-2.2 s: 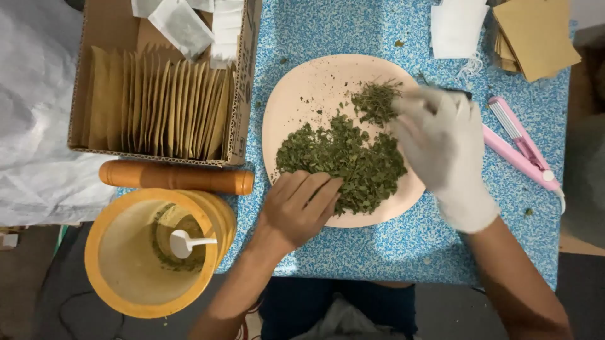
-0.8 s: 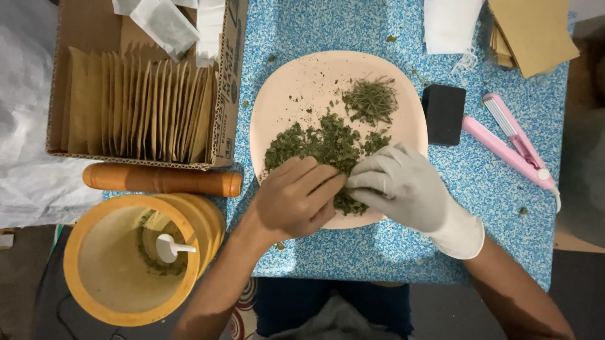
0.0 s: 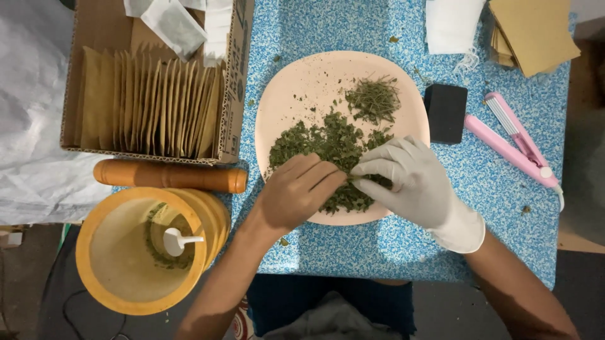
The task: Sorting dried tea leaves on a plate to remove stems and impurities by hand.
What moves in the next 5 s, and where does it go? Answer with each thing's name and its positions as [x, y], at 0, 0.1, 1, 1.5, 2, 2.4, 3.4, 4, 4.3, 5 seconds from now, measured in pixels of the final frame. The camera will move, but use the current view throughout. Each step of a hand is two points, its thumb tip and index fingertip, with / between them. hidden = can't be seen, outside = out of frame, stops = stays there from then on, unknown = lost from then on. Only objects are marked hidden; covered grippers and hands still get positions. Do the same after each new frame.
thin dried tea stem: [349, 176] [348, 175] [344, 175] [349, 173] [386, 109] [393, 86] hidden hidden hidden hidden
left hand: [343, 174]/[344, 180] [341, 171]/[343, 177] [347, 176]/[341, 180] [348, 174]/[342, 173] [334, 167]/[337, 165] [334, 171]/[339, 167] [334, 168]/[339, 163] [336, 171]/[346, 171] [338, 173]/[344, 176] [345, 176]/[345, 176]
right hand: [354, 180]/[358, 173] [354, 180]/[358, 172] [347, 175]/[351, 170] [355, 165]/[359, 167] [388, 103]/[400, 106] [401, 99]/[400, 99] [361, 168]/[372, 160] [354, 174]/[363, 166] [353, 176]/[361, 168] [352, 179]/[357, 172]

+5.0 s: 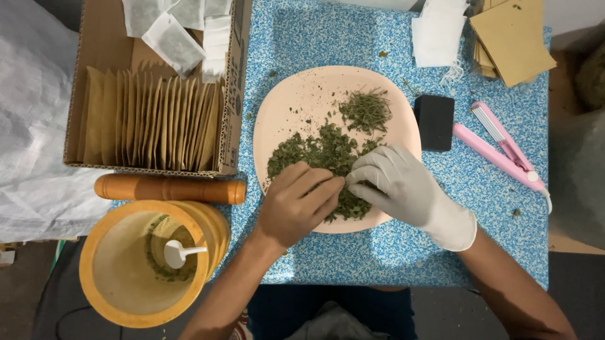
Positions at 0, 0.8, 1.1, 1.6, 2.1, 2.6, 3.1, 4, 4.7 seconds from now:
thin dried tea stem: [346, 181] [345, 183] [345, 181] [346, 180] [373, 134] hidden hidden hidden hidden
left hand: [341, 184]/[341, 184] [346, 186]/[341, 185] [343, 184]/[340, 181] [341, 183]/[341, 184] [340, 183]/[335, 185] [342, 183]/[335, 184] [345, 183]/[338, 184] [329, 174]/[333, 169] [317, 167]/[328, 157]
right hand: [348, 187]/[352, 180] [348, 186]/[353, 179] [348, 184]/[355, 177] [349, 183]/[354, 176] [376, 131]/[384, 134] [344, 187]/[348, 174] [343, 178]/[347, 174] [371, 148]/[372, 154] [354, 193]/[352, 185]

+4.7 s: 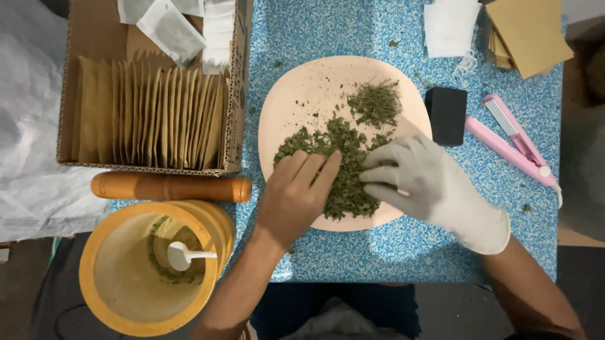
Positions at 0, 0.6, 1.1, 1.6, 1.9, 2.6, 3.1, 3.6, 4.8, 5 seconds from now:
thin dried tea stem: hidden hidden [356, 186] [358, 185] [356, 186] [358, 184] [385, 129] hidden hidden hidden
left hand: [325, 163]/[337, 153] [338, 179]/[346, 172] [349, 187]/[349, 191] [356, 192]/[352, 193] [353, 190]/[349, 191] [358, 192]/[354, 193] [322, 164]/[327, 156] [306, 159]/[316, 151] [355, 186]/[357, 192] [358, 186]/[357, 190]
right hand: [363, 190]/[360, 182] [350, 190]/[359, 183] [354, 187]/[359, 180] [355, 191]/[364, 186] [353, 191]/[363, 185] [355, 188]/[361, 183] [392, 129]/[392, 139] [400, 79]/[407, 63] [368, 195]/[367, 186] [366, 191]/[368, 186]

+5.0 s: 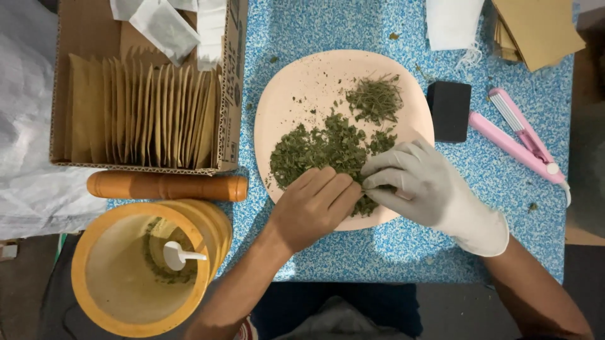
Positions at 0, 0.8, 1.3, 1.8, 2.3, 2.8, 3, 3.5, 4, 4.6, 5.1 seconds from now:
thin dried tea stem: hidden hidden hidden hidden hidden hidden hidden [347, 182] [343, 180] [347, 181] [365, 149]
left hand: [357, 186]/[356, 191] [362, 195]/[356, 200] [313, 164]/[328, 144] [317, 159]/[326, 167] [321, 186]/[329, 179] [336, 188]/[332, 177] [338, 190]/[335, 184] [340, 186]/[338, 186] [336, 182]/[331, 185] [335, 181]/[333, 182] [335, 175]/[328, 175]
right hand: [365, 191]/[367, 186] [390, 96]/[400, 88] [358, 143]/[354, 134] [338, 213]/[330, 157] [367, 175]/[351, 168] [350, 185]/[349, 174] [350, 187]/[355, 175] [350, 182]/[362, 183] [360, 180]/[371, 182] [355, 183]/[357, 165] [365, 156]/[371, 158]

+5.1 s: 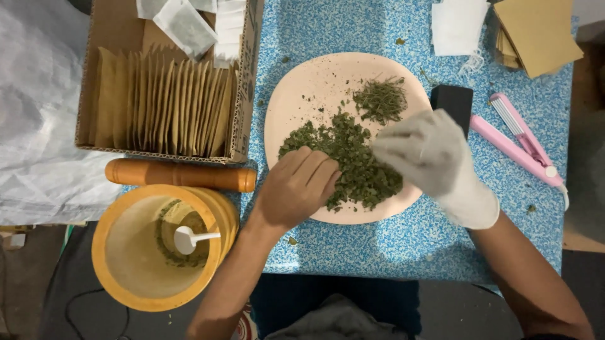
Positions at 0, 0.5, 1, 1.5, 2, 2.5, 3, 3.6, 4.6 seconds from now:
thin dried tea stem: [370, 146] [403, 106] hidden hidden hidden hidden hidden hidden hidden
left hand: [341, 169]/[334, 169] [337, 165]/[333, 168] [335, 166]/[335, 171] [350, 175]/[357, 172] [352, 183]/[354, 187] [348, 179]/[348, 186] [343, 174]/[344, 179] [336, 167]/[344, 165] [354, 187]/[353, 188]
right hand: [369, 153]/[375, 155] [407, 108]/[416, 101] [409, 175]/[412, 174] [397, 179]/[402, 181] [370, 190]/[375, 185] [368, 185]/[374, 183] [397, 102]/[404, 92] [375, 182]/[357, 187] [360, 186]/[365, 185]

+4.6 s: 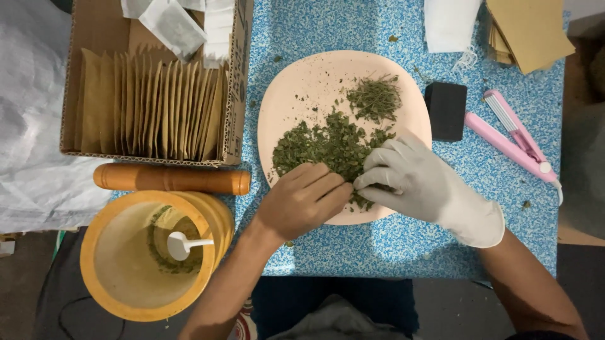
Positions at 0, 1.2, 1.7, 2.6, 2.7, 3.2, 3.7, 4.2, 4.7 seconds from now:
thin dried tea stem: [354, 188] [352, 188] [383, 123] hidden hidden hidden hidden hidden hidden
left hand: [349, 187]/[348, 189] [344, 188]/[343, 193] [340, 193]/[335, 197] [376, 258]/[352, 233] [382, 262]/[357, 235] [381, 277]/[352, 244] [384, 252]/[359, 234] [380, 246]/[363, 229] [324, 159]/[324, 144]
right hand: [355, 186]/[361, 186] [353, 187]/[359, 186] [381, 127]/[390, 123] [312, 147]/[307, 139] [319, 135]/[312, 133] [312, 152]/[311, 150] [329, 154]/[331, 146] [333, 151]/[328, 142] [337, 159]/[339, 150]

